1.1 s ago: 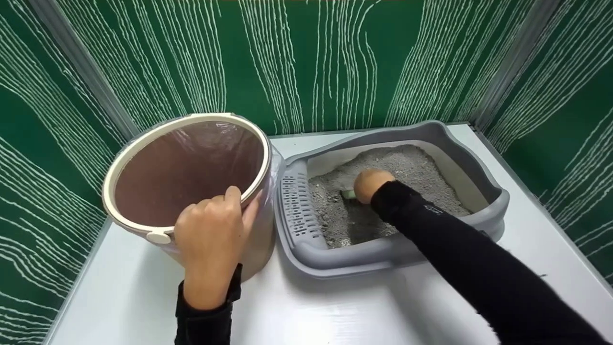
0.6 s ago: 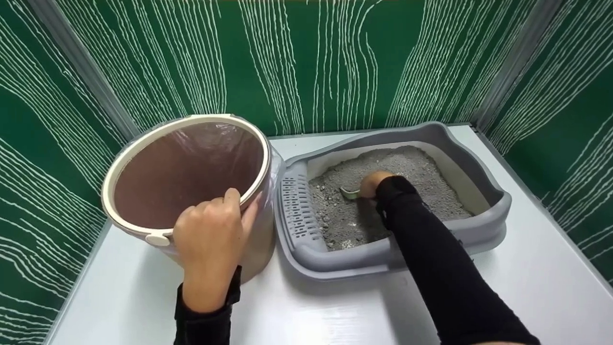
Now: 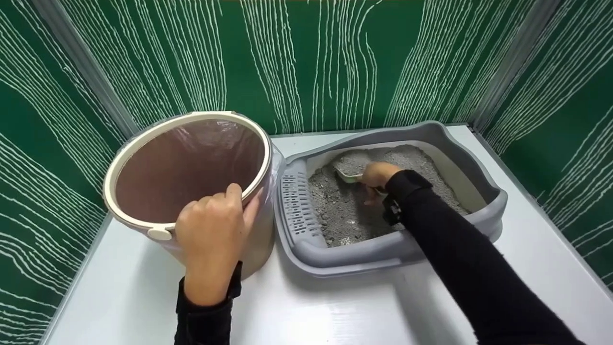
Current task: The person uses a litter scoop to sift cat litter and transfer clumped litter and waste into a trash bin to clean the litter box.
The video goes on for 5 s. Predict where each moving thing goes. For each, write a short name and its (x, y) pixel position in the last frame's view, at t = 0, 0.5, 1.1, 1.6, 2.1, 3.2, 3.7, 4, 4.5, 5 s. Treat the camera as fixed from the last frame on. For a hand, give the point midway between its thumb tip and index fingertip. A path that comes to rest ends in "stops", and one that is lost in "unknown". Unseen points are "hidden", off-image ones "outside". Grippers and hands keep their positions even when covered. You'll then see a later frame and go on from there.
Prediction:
green slotted litter scoop: (352, 171) (369, 169) (367, 169) (361, 166) (359, 168) (359, 169) (359, 155) (353, 125) (254, 131) (222, 146)
right hand: (377, 186) (390, 190) (394, 193) (382, 187) (386, 185) (385, 188) (391, 171) (386, 145) (302, 147) (270, 137)

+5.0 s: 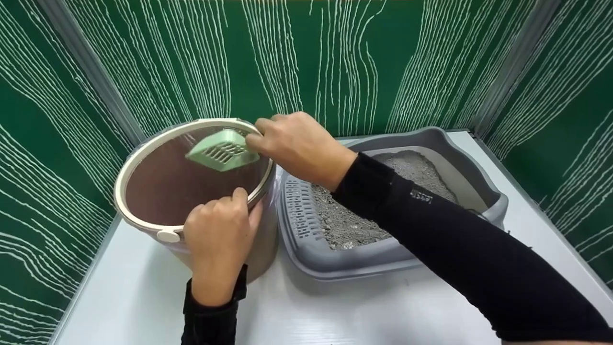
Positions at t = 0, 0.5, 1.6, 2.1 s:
green slotted litter scoop: (226, 151) (230, 114) hidden (388, 194)
right hand: (273, 143) (281, 123) unknown

